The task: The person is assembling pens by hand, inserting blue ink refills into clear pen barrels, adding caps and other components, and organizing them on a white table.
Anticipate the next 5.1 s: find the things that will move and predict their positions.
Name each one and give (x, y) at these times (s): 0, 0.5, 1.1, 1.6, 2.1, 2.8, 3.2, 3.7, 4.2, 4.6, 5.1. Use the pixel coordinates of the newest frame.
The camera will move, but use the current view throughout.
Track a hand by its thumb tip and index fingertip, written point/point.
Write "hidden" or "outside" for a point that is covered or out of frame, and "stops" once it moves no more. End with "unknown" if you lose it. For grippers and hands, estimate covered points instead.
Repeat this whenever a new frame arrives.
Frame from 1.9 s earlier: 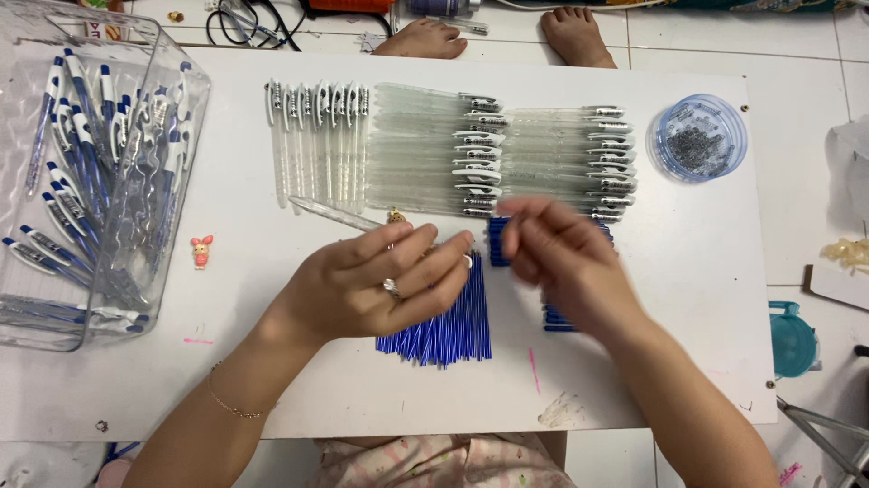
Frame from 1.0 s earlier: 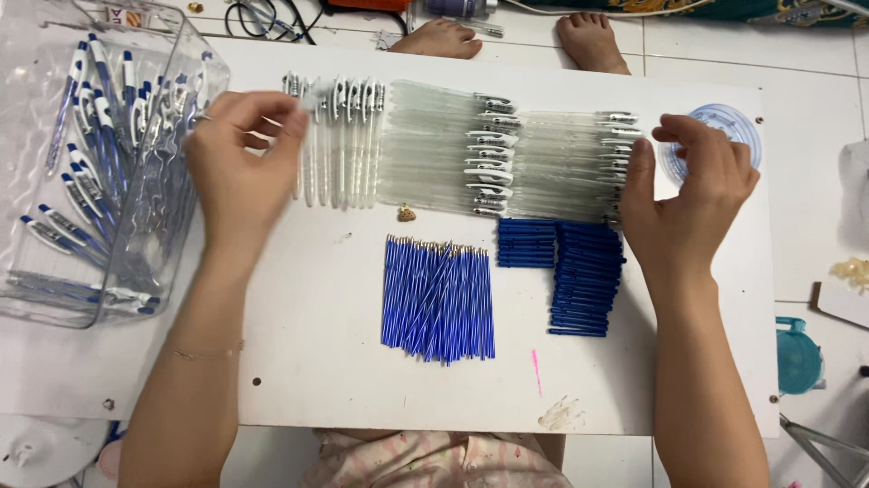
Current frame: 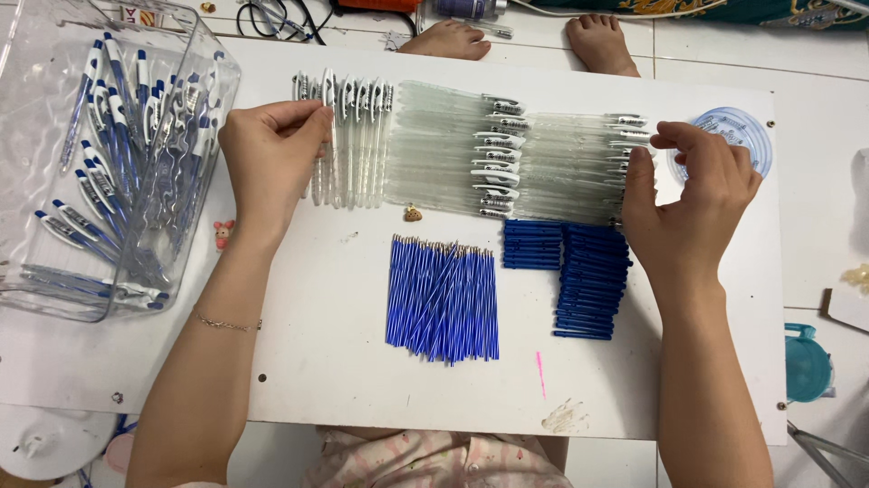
left hand: (326, 111)/(327, 106) (331, 111)/(334, 105) (327, 109)/(331, 110) (293, 123)/(281, 127) (341, 143)/(319, 127) (441, 289)/(426, 291) (458, 285)/(402, 255) (472, 316)/(412, 263) (432, 295)/(443, 295) (434, 301)/(450, 301) (437, 315)/(448, 303)
right hand: (644, 150)/(658, 141) (639, 155)/(651, 140) (634, 157)/(643, 141) (530, 264)/(527, 236) (545, 241)/(544, 236) (499, 307)/(511, 304) (484, 341)/(470, 319) (483, 369)/(464, 370) (517, 369)/(498, 383) (534, 371)/(514, 384) (530, 374)/(508, 387)

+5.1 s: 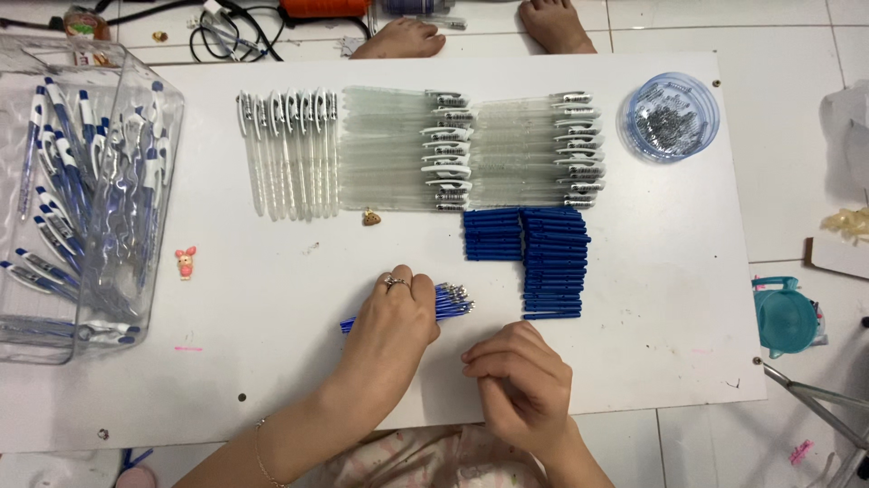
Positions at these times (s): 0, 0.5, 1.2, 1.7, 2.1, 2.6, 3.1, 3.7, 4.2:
bundle of blue ink refills: (407, 310) (413, 321) (416, 332) (423, 325) (424, 317) (437, 312) (423, 314) (385, 295) (391, 299)
left hand: (408, 315)/(417, 301) (398, 327)/(432, 315) (419, 313)/(432, 331) (423, 302)/(426, 316) (466, 309)/(441, 314) (469, 309)/(453, 308) (413, 335)/(401, 292) (369, 306)/(341, 279) (435, 303)/(338, 277)
right hand: (490, 362)/(470, 378) (524, 371)/(505, 389) (525, 368)/(508, 388) (536, 368)/(525, 381) (390, 371)/(453, 259) (401, 304)/(411, 300) (394, 305)/(385, 281) (434, 313)/(428, 272) (438, 291)/(419, 283)

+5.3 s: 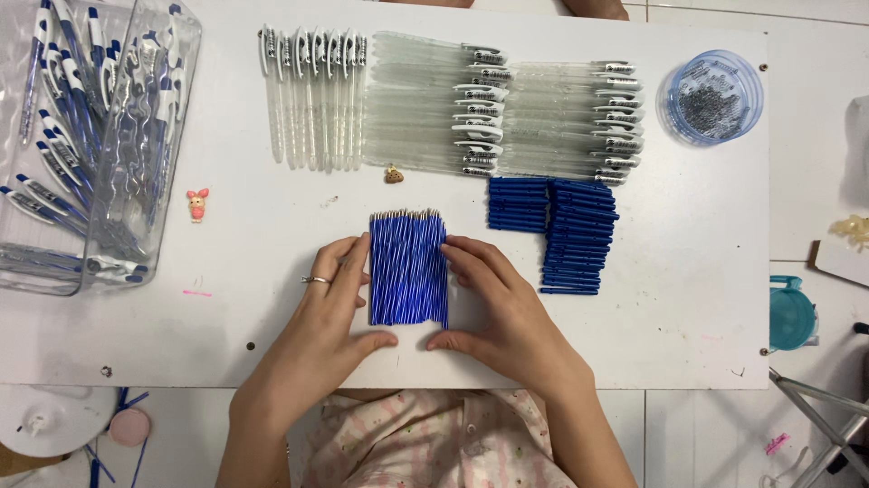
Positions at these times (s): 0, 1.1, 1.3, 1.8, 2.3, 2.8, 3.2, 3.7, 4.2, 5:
bunch of assembled blue and white pens: (88, 102) (88, 102) (74, 89) (87, 93) outside (91, 163) (198, 245) (203, 270) (193, 287) (214, 266)
left hand: (395, 340)/(369, 237) (146, 94)/(27, 117) (169, 81)/(40, 69) (142, 69)/(89, 88) outside (36, 96)/outside (275, 223)/(220, 204) (270, 245)/(246, 224) (284, 262)/(262, 212) (479, 217)/(485, 206)
right hand: (427, 343)/(438, 249) (474, 284)/(483, 216) (481, 224)/(489, 172) (522, 196)/(524, 175) (523, 191)/(524, 169) (524, 186)/(521, 169) (526, 186)/(521, 170) (523, 192)/(519, 175) (515, 197)/(507, 180) (520, 205)/(516, 209)

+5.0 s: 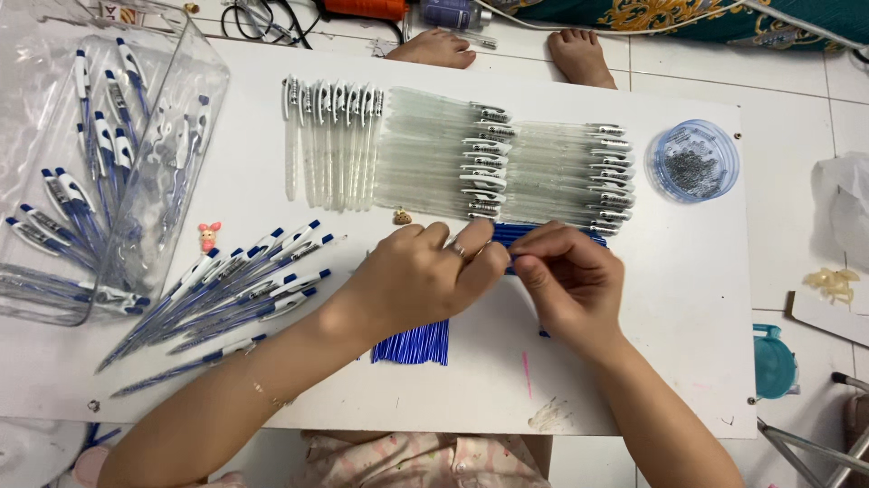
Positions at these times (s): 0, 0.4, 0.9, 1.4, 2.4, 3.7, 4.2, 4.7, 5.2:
clear pen with white clip: (434, 267) (448, 266) (405, 227) (411, 229) (406, 246) (371, 216) (374, 219) (362, 211) (280, 95)
blue plastic pen plunger: (512, 267) (514, 266) (565, 219) (531, 240) hidden hidden hidden hidden hidden
left hand: (479, 261)/(485, 252) (489, 272)/(491, 261) (386, 219)/(453, 204) (397, 223)/(460, 215) (465, 248)/(493, 255) (431, 206)/(467, 210) (453, 243)/(460, 242) (447, 217)/(462, 215) (288, 84)/(268, 74)
right hand: (518, 252)/(514, 256) (513, 258)/(513, 263) (600, 235)/(604, 235) (555, 247)/(554, 251) (513, 276)/(513, 246) (428, 354)/(416, 354) (494, 281)/(494, 276) (589, 202)/(576, 176) (711, 153)/(751, 108)

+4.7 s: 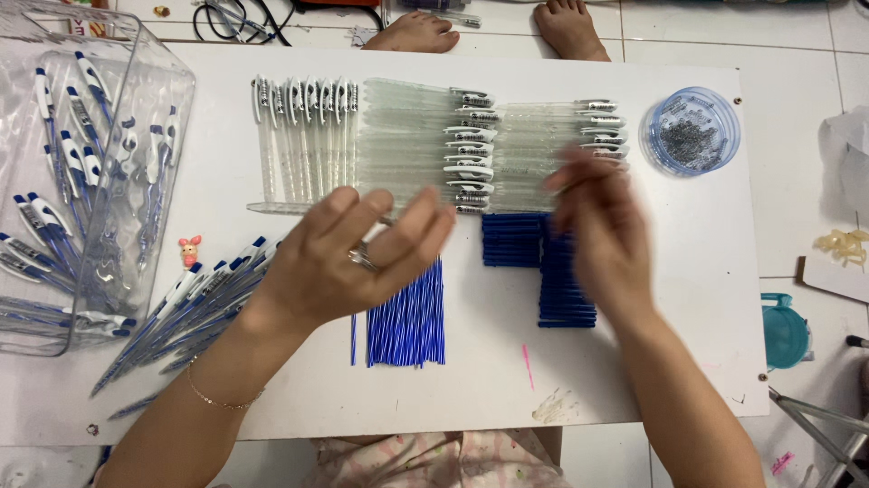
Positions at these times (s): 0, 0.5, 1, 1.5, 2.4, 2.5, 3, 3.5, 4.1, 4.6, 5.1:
clear pen with white clip: (339, 213) (233, 98) (268, 139) (261, 149) stops
clear pen with white clip: hidden hidden hidden hidden hidden (257, 276) (275, 267) (375, 264) (384, 246) (396, 263) (354, 250)
blue plastic pen plunger: hidden hidden hidden hidden hidden hidden hidden (474, 262) (479, 234) (482, 255) (512, 218)
left hand: (432, 211)/(446, 209) (250, 82)/(227, 74) (268, 102)/(264, 103) (267, 105)/(263, 102) (289, 266)/(282, 273) (268, 270)/(284, 278) (311, 254)/(319, 237) (452, 253)/(459, 260) (396, 247)/(460, 230) (420, 266)/(469, 249) (386, 220)/(435, 216)
right hand: (582, 183)/(567, 156) (710, 121)/(752, 68) (670, 123)/(713, 73) (664, 125)/(704, 78) (624, 143)/(643, 102) (622, 141)/(638, 105) (585, 165)/(583, 150) (475, 272)/(474, 272) (562, 227)/(559, 243) (497, 253)/(484, 262) (535, 221)/(531, 217)

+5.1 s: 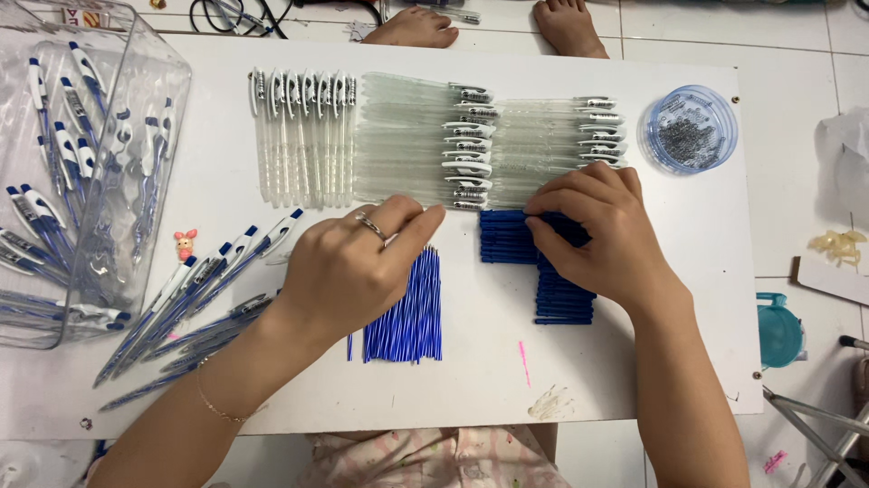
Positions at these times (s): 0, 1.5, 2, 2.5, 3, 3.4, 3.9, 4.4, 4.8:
clear pen with white clip: (353, 247) (314, 218) (322, 219) (328, 222) (370, 245) (250, 132) (244, 122) (255, 144) (238, 132)
single blue ink refill: hidden (612, 192) (429, 299) (419, 307) hidden hidden hidden hidden hidden
small metal spring: hidden hidden hidden hidden hidden (447, 223) (456, 226) (453, 250) hidden
left hand: (385, 217)/(434, 213) (408, 196)/(427, 211) (431, 207)/(431, 210) (413, 203)/(437, 214) (452, 265)/(447, 255) (286, 124)/(283, 95) (244, 126)/(231, 130) (253, 115)/(237, 115) (237, 104)/(222, 98)
right hand: (533, 219)/(530, 215) (667, 201)/(670, 207) (432, 349)/(414, 343) (420, 352)/(401, 353) (495, 238)/(439, 245) (619, 174)/(617, 161) (466, 227)/(462, 225) (460, 247)/(459, 252) (582, 184)/(567, 180)

